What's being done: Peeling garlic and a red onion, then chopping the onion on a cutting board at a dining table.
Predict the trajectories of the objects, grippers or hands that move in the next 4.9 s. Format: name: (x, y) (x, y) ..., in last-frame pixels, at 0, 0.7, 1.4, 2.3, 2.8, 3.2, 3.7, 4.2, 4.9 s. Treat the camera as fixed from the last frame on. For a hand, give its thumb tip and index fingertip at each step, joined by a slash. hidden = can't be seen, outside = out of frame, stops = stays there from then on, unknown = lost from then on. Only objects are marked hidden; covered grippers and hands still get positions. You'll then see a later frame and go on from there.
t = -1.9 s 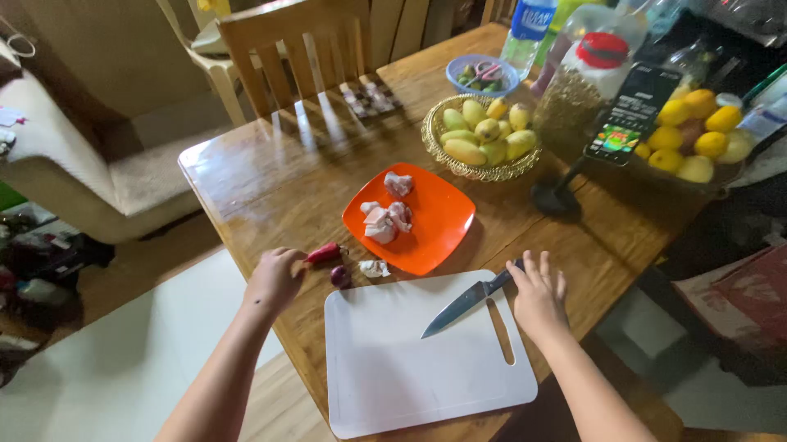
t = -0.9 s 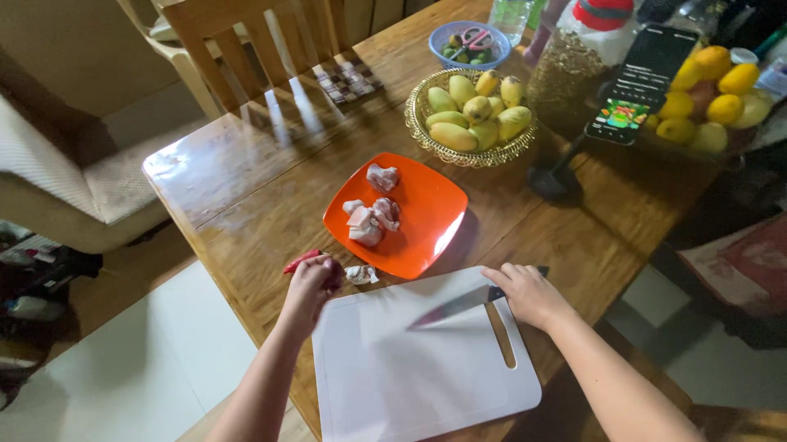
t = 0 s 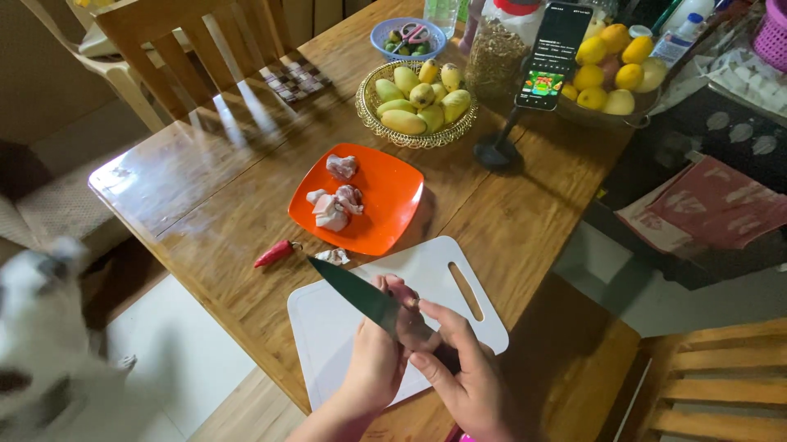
small red onion: (401, 295) (400, 306) (407, 323) (370, 307) (398, 284) (402, 288) (401, 294) (403, 293) (368, 292)
black-handled kitchen knife: (393, 317) (387, 324) (406, 279) (391, 301) (382, 315) (381, 320) (375, 318) (385, 291) hidden
left hand: (378, 285)/(400, 288) (376, 298)/(398, 293) (388, 302)/(405, 316) (361, 288)/(371, 304) (370, 263)/(398, 276) (371, 271)/(405, 282) (370, 284)/(400, 292) (379, 287)/(398, 284) (356, 274)/(374, 278)
right hand: (416, 356)/(425, 305) (411, 362)/(417, 306) (429, 319)/(431, 296) (473, 244)/(470, 233) (417, 348)/(412, 298) (422, 355)/(421, 291) (418, 359)/(419, 299) (412, 329)/(417, 295) (484, 246)/(482, 245)

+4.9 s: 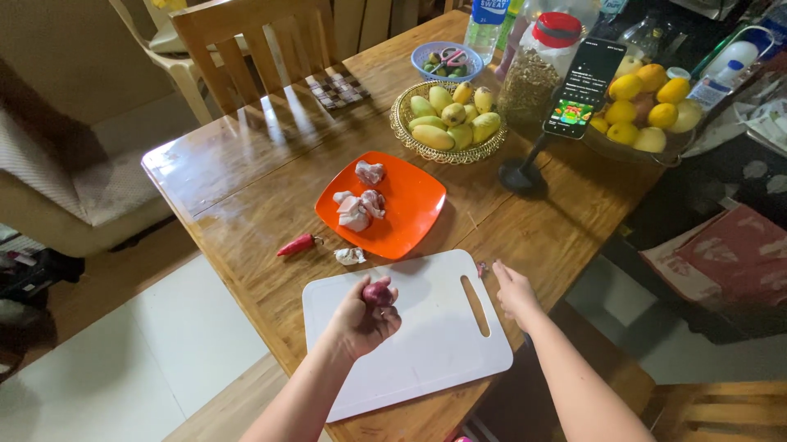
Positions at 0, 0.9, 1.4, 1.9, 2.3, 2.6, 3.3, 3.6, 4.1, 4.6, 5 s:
small red onion: (378, 295) (393, 285) (400, 288) (404, 287) (402, 286) (412, 289) (370, 281) (384, 283) (415, 288) (433, 290) (442, 301)
black-handled kitchen knife: hidden (465, 274) (427, 285) (425, 287) (435, 283) (443, 282) (472, 274) (431, 320) (422, 335) stops
left hand: (368, 277)/(385, 283) (378, 266)/(399, 269) (380, 261)/(401, 258) (387, 266)/(373, 242) (421, 280)/(373, 229) (437, 294)/(376, 227) (398, 294)/(343, 219) (397, 306)/(344, 235) (423, 310)/(385, 264) (414, 298)/(414, 283) (423, 302)/(424, 294)
right hand: (495, 266)/(493, 265) (473, 275)/(462, 269) (429, 302)/(419, 301) (424, 310)/(421, 308) (430, 308)/(434, 298) (432, 316)/(426, 304) (458, 301)/(453, 310) (443, 331)/(448, 320) (439, 291)/(426, 270) (446, 304)/(442, 273) (454, 310)/(447, 284)

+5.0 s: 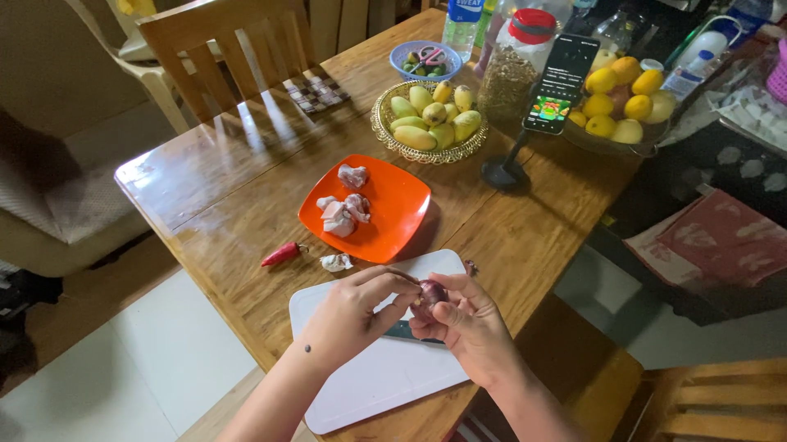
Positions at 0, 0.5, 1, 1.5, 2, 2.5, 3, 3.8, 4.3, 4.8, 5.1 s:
small red onion: (429, 298) (454, 301) (490, 278) (516, 239) (510, 227) (512, 221) (509, 226) (518, 231) (511, 243) (512, 250) (510, 259)
left hand: (410, 301)/(410, 293) (434, 297)/(425, 288) (476, 269)/(474, 267) (476, 223)/(467, 224) (478, 210)/(477, 209) (500, 223)/(496, 219) (483, 209)/(481, 203) (508, 235)/(510, 220) (503, 247)/(501, 235) (501, 252)/(501, 242) (498, 261)/(497, 250)
right hand: (442, 307)/(433, 282) (470, 313)/(458, 281) (506, 278)/(486, 258) (527, 246)/(528, 233) (512, 234)/(521, 217) (504, 236)/(519, 215) (518, 235)/(521, 220) (529, 229)/(524, 234) (517, 238)/(519, 246) (522, 240)/(520, 247) (515, 247)/(518, 256)

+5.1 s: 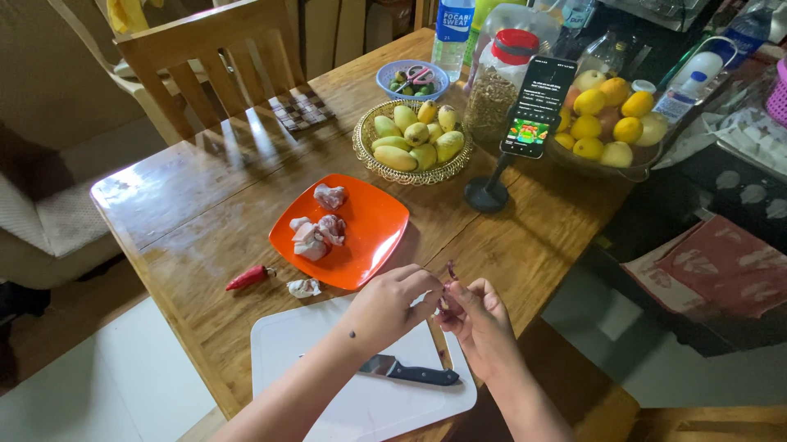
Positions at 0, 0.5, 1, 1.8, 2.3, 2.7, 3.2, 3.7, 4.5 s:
small red onion: (451, 301) (442, 299) (452, 301) (464, 286) (473, 282) (476, 277) (482, 265) (483, 257) (481, 248)
left hand: (434, 304)/(433, 293) (424, 289)/(420, 287) (435, 297)/(437, 290) (444, 292)/(443, 287) (437, 263)/(439, 268) (443, 252)/(446, 257) (425, 217)/(430, 221) (441, 228)/(443, 228) (467, 251)/(475, 236)
right hand: (460, 286)/(466, 296) (460, 296)/(460, 295) (452, 314)/(460, 286) (455, 306)/(470, 280) (481, 294)/(491, 277) (489, 276)/(479, 266) (500, 265)/(485, 255) (494, 271)/(502, 244) (484, 264)/(495, 244)

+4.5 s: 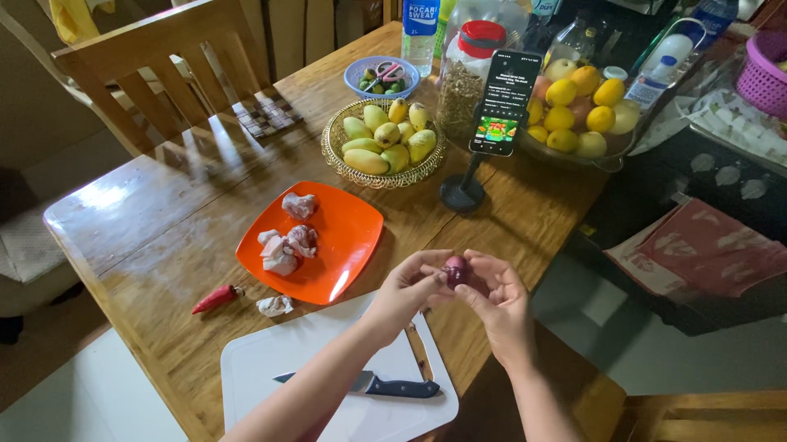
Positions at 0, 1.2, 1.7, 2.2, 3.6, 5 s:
small red onion: (456, 271) (454, 290) (451, 284) (453, 264) (454, 256) (455, 268)
left hand: (442, 276)/(450, 258) (437, 291)/(429, 284) (420, 270)/(422, 270) (427, 245)/(425, 250) (425, 237)/(421, 239) (441, 274)/(436, 263)
right hand: (460, 289)/(471, 266) (437, 297)/(449, 274) (442, 295)/(453, 266) (446, 274)/(460, 255) (470, 249)/(453, 250) (472, 258)/(440, 258)

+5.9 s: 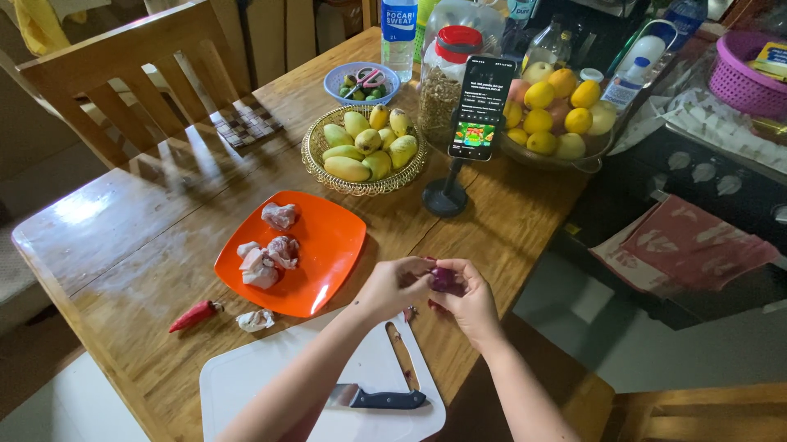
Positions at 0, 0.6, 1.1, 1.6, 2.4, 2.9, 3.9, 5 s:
small red onion: (443, 280) (434, 280) (433, 280) (427, 283) (433, 274) (444, 276) (438, 282) (451, 284)
left hand: (429, 280)/(433, 267) (413, 282)/(425, 268) (416, 282)/(413, 281) (410, 286)/(405, 285) (389, 255)/(393, 259) (392, 260)/(401, 248) (422, 291)/(415, 283) (439, 293)/(435, 278)
right hand: (430, 290)/(437, 268) (425, 292)/(428, 262) (422, 295)/(426, 265) (419, 296)/(424, 266) (432, 289)/(441, 261) (454, 281)/(452, 260) (440, 287)/(450, 274) (469, 277)/(455, 268)

